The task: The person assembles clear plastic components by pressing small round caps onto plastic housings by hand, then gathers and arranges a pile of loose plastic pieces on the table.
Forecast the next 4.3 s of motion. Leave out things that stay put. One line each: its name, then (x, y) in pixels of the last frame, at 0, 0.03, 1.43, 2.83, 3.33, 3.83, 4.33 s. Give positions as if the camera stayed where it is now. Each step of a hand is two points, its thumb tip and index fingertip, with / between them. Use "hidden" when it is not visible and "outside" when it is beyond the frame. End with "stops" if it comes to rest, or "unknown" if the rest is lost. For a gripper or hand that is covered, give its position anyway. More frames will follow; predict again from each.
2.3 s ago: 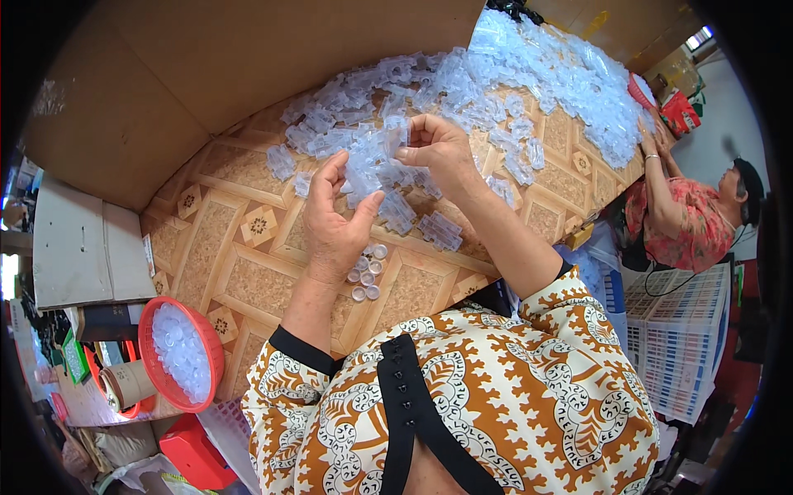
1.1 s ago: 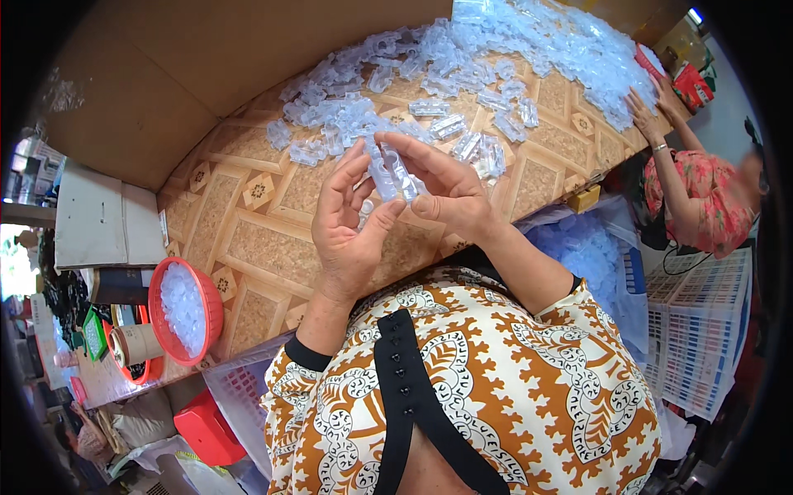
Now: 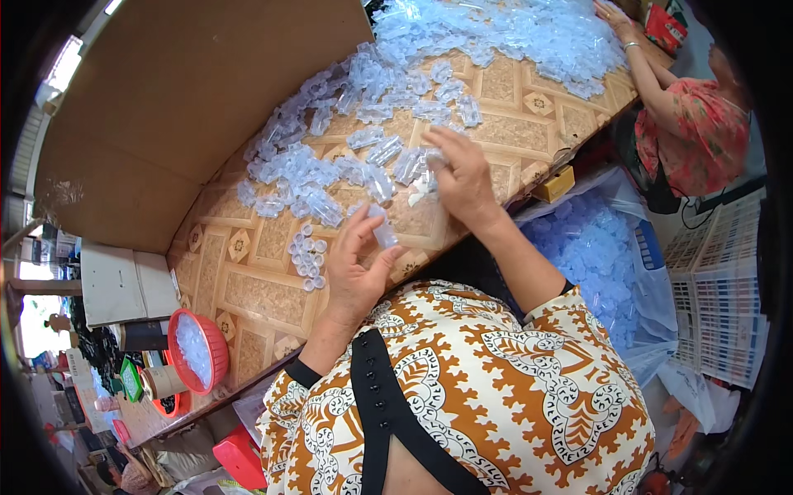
clear plastic housing half: (383, 228) (385, 227) (374, 220) (365, 219) stops
left hand: (388, 248)/(373, 215) (390, 249)/(378, 217) (384, 238)/(366, 205) (379, 238)/(355, 204) stops
right hand: (428, 165)/(424, 133) (437, 155)/(434, 126) (434, 129)/(409, 113) (410, 105)/(404, 93) (398, 113)/(384, 104) (413, 108)/(407, 95) (405, 92)/(397, 72)

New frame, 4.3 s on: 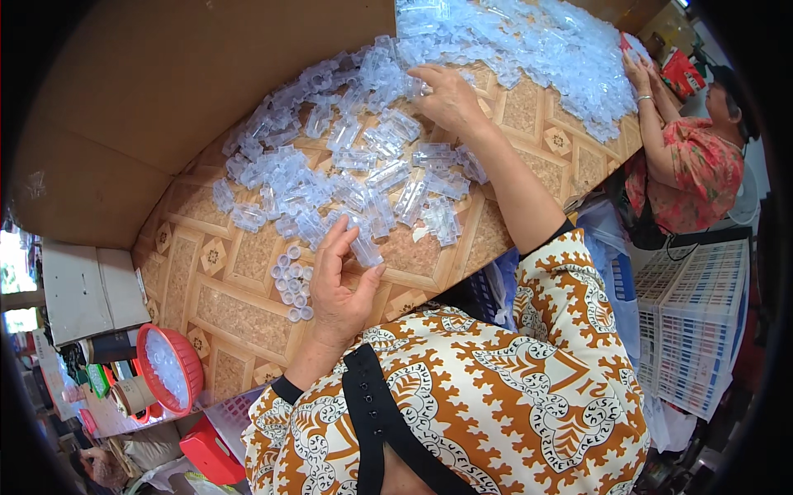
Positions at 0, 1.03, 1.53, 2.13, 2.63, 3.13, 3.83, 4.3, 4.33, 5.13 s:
clear plastic housing half: (363, 245) hidden hidden (365, 251) (366, 250) (367, 250) (367, 252) (368, 254) stops
right hand: (418, 95)/(412, 70) (458, 82)/(449, 73) (456, 79)/(448, 69) (453, 76)/(450, 73) (394, 99)/(388, 75) (411, 102)/(403, 89) (415, 98)/(416, 88) (422, 87)/(417, 80) stops

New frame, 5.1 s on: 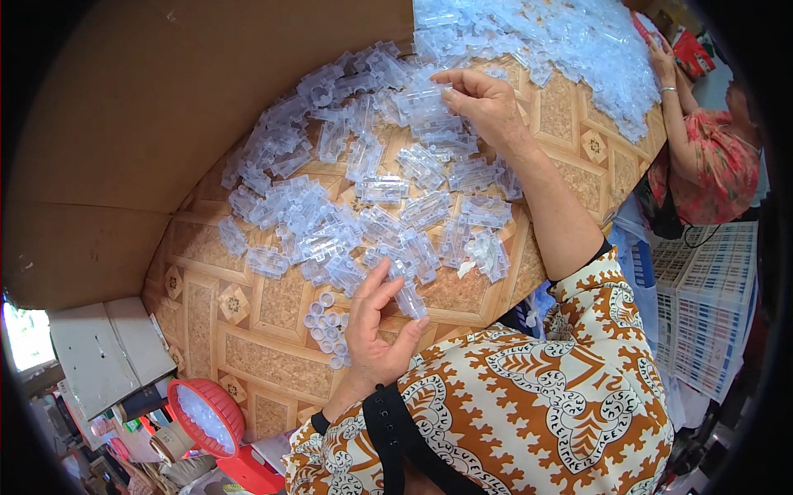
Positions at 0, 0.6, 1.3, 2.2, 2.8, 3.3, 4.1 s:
clear plastic housing half: (425, 100) (434, 131) (434, 131) hidden hidden hidden hidden
right hand: (444, 94)/(435, 82) (442, 100)/(436, 91) (441, 98)/(435, 88) (419, 129)/(418, 119) (434, 139)/(432, 134) (419, 123)/(397, 112) (378, 95)/(363, 79)

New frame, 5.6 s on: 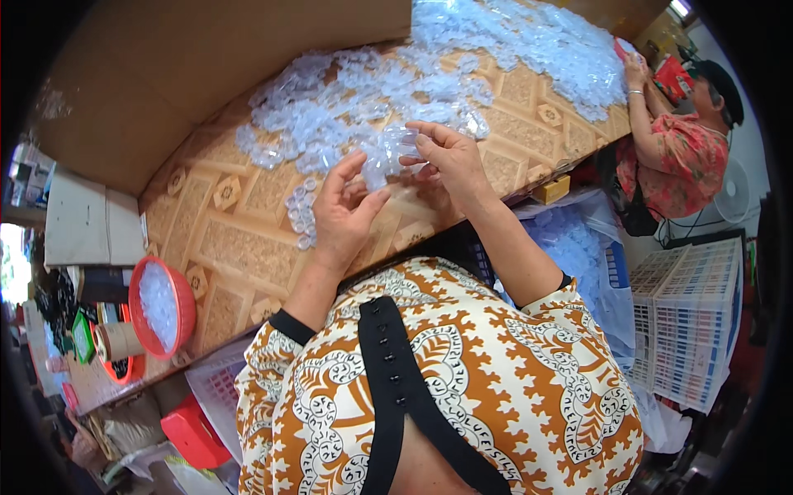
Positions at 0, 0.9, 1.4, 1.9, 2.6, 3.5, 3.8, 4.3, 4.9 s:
clear plastic housing half: (373, 173) (372, 189) (354, 209) (357, 215) (360, 216) (363, 212) (358, 214) stops
clear plastic housing half: (399, 144) (382, 177) (368, 203) (369, 209) (371, 213) (374, 209) (370, 211) stops
left hand: (384, 194)/(362, 154) (387, 213)/(369, 170) (366, 232)/(339, 186) (369, 242)/(353, 201) (371, 246)/(354, 201) (374, 245)/(359, 200) (369, 245)/(353, 202) (368, 247)/(347, 195) (366, 245)/(347, 195)
right hand: (415, 139)/(406, 128) (386, 202)/(376, 156) (375, 239)/(358, 167) (374, 250)/(357, 177) (374, 250)/(361, 182) (382, 245)/(365, 176) (376, 250)/(363, 173) (373, 244)/(359, 177) (372, 240)/(359, 177)

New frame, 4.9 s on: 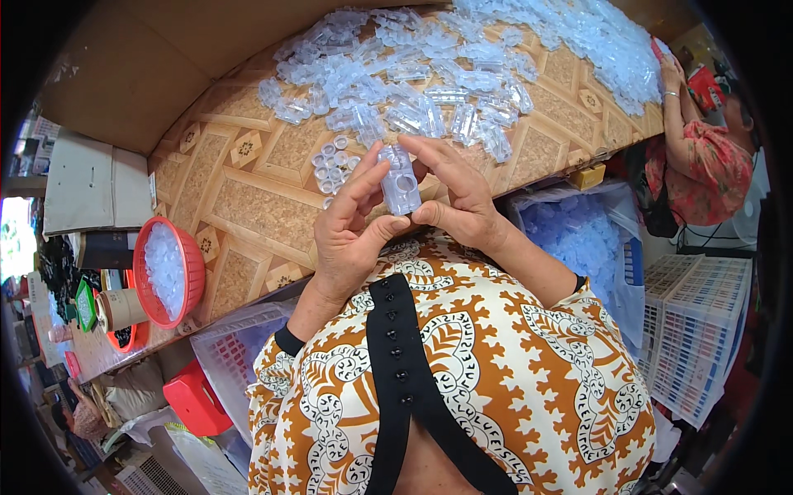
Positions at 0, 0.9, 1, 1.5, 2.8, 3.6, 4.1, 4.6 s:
clear plastic housing half: (393, 182) (387, 184) (377, 180) (295, 173) stops
clear plastic housing half: (406, 178) (399, 181) (389, 178) (295, 166) (305, 170) stops
left hand: (405, 222)/(388, 160) (394, 219)/(384, 168) (389, 216)/(375, 165) (311, 197)/(284, 159) (314, 200)/(289, 164) stops
right hand: (412, 216)/(403, 142) (403, 214)/(390, 145) (393, 214)/(379, 143) (304, 199)/(281, 141) (313, 200)/(287, 149) (314, 204)/(286, 147) (313, 202)/(289, 146) (316, 203)/(293, 140)

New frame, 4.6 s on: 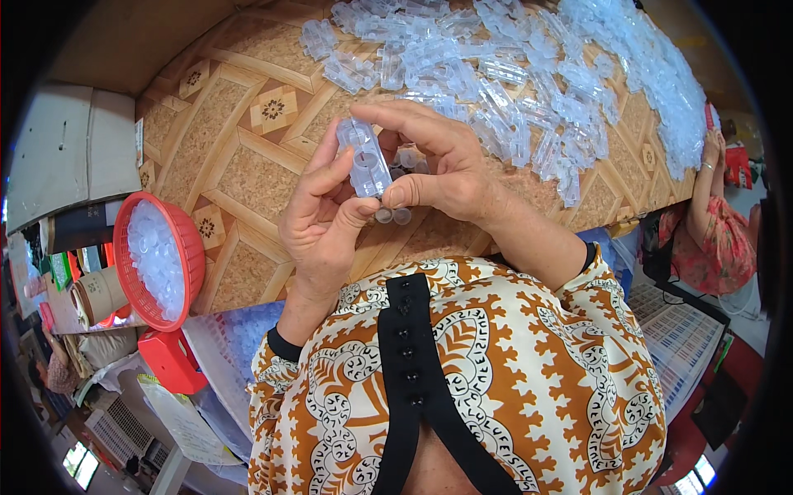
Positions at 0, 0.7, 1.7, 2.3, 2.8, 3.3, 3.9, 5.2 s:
left hand: (371, 202)/(353, 151) (367, 194)/(344, 143) (374, 200)/(338, 142) (370, 197)/(346, 143) (370, 190)/(351, 141) (367, 184)/(349, 137) (362, 179)/(348, 138) (360, 178)/(349, 140)
right hand: (385, 207)/(359, 110) (373, 206)/(354, 106) (375, 211)/(355, 112) (377, 213)/(355, 116) (373, 203)/(354, 120) (369, 200)/(352, 125) (366, 194)/(352, 120) (367, 194)/(356, 118)

